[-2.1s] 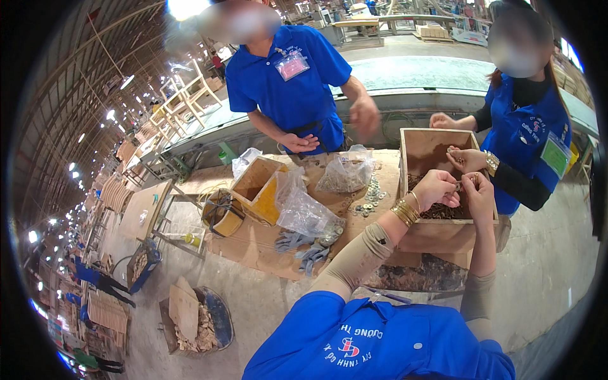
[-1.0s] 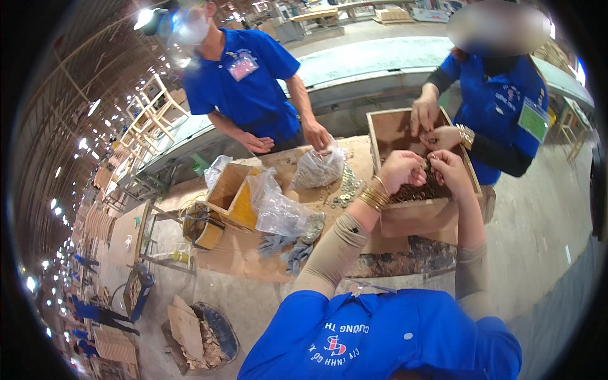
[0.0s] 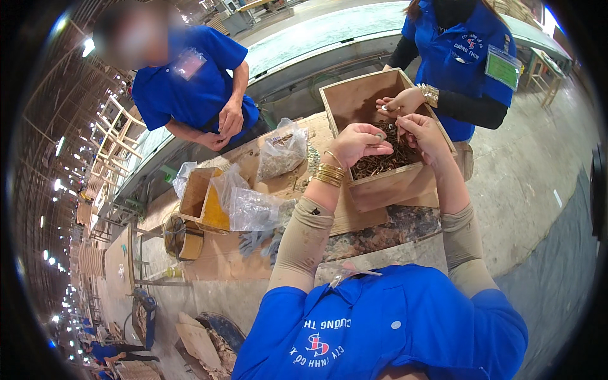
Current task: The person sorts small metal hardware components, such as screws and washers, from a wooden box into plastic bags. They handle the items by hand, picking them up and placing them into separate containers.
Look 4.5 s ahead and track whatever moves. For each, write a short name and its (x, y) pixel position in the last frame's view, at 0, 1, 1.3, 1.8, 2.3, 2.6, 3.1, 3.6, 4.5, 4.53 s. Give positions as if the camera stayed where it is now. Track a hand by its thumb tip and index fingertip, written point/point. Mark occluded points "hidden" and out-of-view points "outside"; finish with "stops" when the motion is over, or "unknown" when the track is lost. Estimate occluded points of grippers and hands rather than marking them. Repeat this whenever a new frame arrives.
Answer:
handful of brass screws: (404, 131) (391, 130) (388, 134) (396, 131) (386, 138) (388, 137) (390, 133) (390, 126) hidden hidden
left hand: (379, 135)/(384, 135) (381, 133)/(386, 131) (379, 132)/(386, 133) (375, 136)/(377, 129) (378, 137)/(384, 123) (382, 142)/(390, 135) (391, 150)/(392, 143) (390, 141)/(387, 132) (372, 140)/(366, 128) (358, 144)/(353, 134)
right hand: (400, 119)/(399, 125) (388, 129)/(391, 122) (386, 135)/(385, 128) (405, 135)/(395, 127) (389, 141)/(387, 137) (388, 141)/(387, 137) (393, 141)/(390, 136) (392, 135)/(390, 137) (377, 129)/(376, 131) (362, 140)/(362, 141)

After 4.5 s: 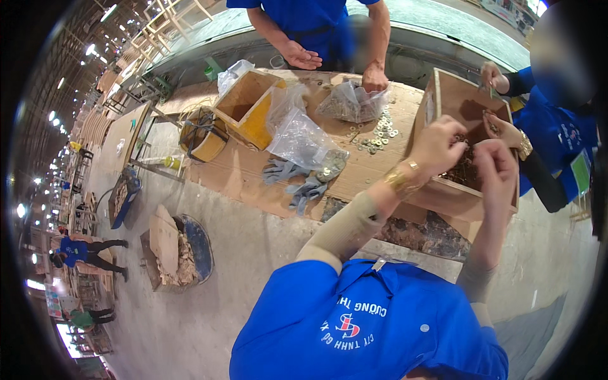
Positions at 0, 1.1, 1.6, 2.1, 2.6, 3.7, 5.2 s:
handful of brass screws: hidden hidden hidden hidden (377, 89) (374, 155) (395, 233)
left hand: (461, 149)/(461, 136) (297, 175)/(300, 173) (366, 161)/(362, 156) (383, 154)/(383, 148) (371, 136)/(372, 133) (375, 141)/(374, 140) (384, 151)/(384, 148)
right hand: (478, 152)/(476, 152) (368, 100)/(369, 105) (366, 114)/(367, 115) (374, 110)/(377, 114) (375, 81)/(375, 80) (379, 144)/(377, 148) (398, 221)/(398, 221)

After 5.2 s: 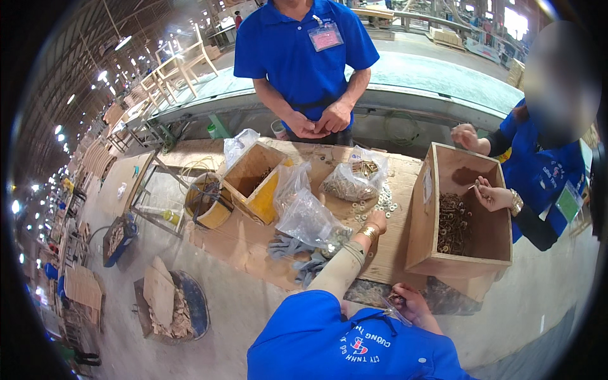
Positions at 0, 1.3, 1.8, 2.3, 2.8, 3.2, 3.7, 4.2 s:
handful of brass screws: (396, 299) (390, 302) (472, 234) (477, 216) (466, 215) (467, 209) (469, 202) hidden
handful of metal washers: (381, 208) (368, 228) (429, 199) (456, 217) (452, 215) hidden hidden hidden
left hand: (381, 222)/(381, 219) (372, 218)/(375, 218) (433, 193)/(439, 192) (461, 209)/(461, 209) (456, 210)/(457, 209) (459, 212)/(461, 213) (467, 206)/(463, 212) (462, 205)/(461, 207)
right hand: (397, 288)/(398, 289) (392, 293)/(390, 293) (476, 223)/(472, 223) (479, 207)/(476, 209) (466, 205)/(464, 204) (481, 203)/(475, 192) (475, 192)/(470, 180) (477, 193)/(471, 190)

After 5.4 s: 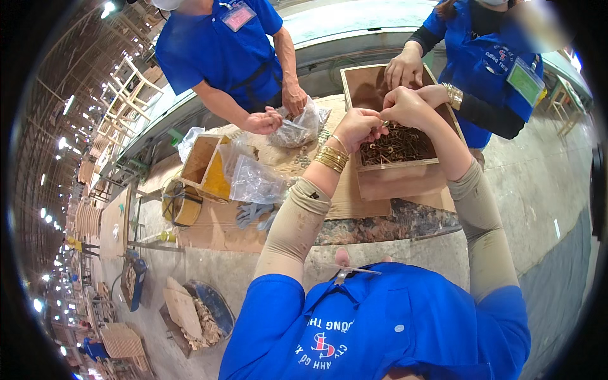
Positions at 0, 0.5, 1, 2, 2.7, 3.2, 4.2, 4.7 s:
handful of brass screws: (389, 118) (401, 117) (395, 120) (414, 120) (407, 117) (400, 117) (411, 127) (403, 115)
handful of metal washers: (378, 129) (366, 131) (374, 127) (381, 128) hidden hidden (389, 130) (391, 126)
left hand: (382, 121)/(386, 120) (377, 119)/(384, 120) (380, 122)/(385, 120) (385, 122)/(389, 124) (405, 128)/(403, 134) (402, 117)/(401, 122) (394, 124)/(395, 124) (394, 122)/(396, 121)
right hand: (384, 114)/(390, 114) (400, 109)/(394, 107) (391, 107)/(390, 110) (415, 103)/(409, 98) (411, 101)/(407, 93) (412, 102)/(401, 103) (407, 115)/(405, 115) (401, 108)/(401, 113)

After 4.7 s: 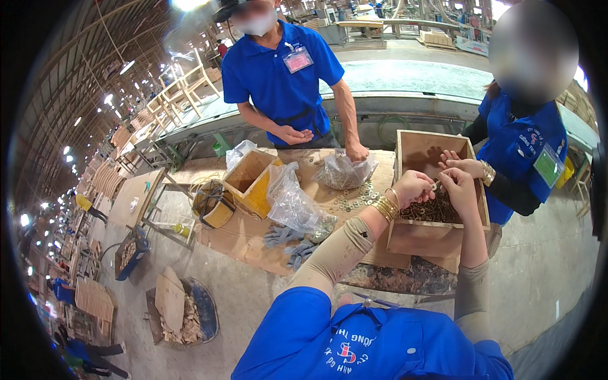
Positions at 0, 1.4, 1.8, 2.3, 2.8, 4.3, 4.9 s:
handful of metal washers: (429, 189) (397, 173) (352, 212) (357, 202) (413, 197) (343, 225) hidden
left hand: (433, 186)/(435, 185) (399, 165)/(402, 158) (354, 203)/(359, 201) (361, 196)/(367, 194) (412, 195)/(415, 194) (348, 212)/(350, 208) (344, 267)/(349, 265)
right hand: (442, 175)/(441, 180) (455, 186)/(453, 184) (399, 223)/(392, 214) (389, 233)/(383, 228) (424, 193)/(421, 191) (339, 179)/(336, 177) (359, 163)/(358, 163)

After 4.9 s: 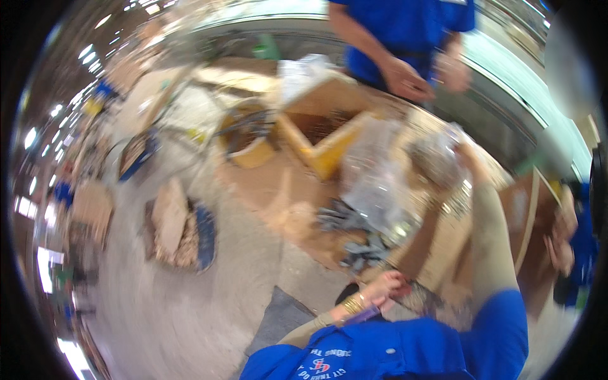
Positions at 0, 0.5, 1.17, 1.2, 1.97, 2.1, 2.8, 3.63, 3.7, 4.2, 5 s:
handful of metal washers: hidden hidden hidden hidden (424, 220) (427, 220) (438, 225) (516, 267) (520, 270) (531, 279) (532, 271)
handful of brass screws: hidden hidden (451, 143) (454, 144) (457, 216) (453, 225) (443, 259) (524, 297) (530, 301) (544, 293) (533, 287)
left hand: (403, 282)/(408, 279) (405, 265)/(409, 263) (404, 263)/(408, 261) (403, 262)/(408, 260) (428, 212)/(432, 209) (431, 212)/(433, 211) (448, 218)/(448, 217) (521, 265)/(524, 265) (525, 269)/(527, 268) (533, 280)/(533, 279) (529, 267)/(530, 264)
right hand: (455, 149)/(452, 147) (446, 156)/(442, 152) (460, 144)/(459, 142) (459, 141)/(459, 139) (463, 201)/(457, 200) (457, 212)/(451, 212) (446, 243)/(440, 247) (532, 291)/(525, 289) (536, 295)/(530, 294) (543, 295)/(541, 294) (541, 277)/(538, 278)

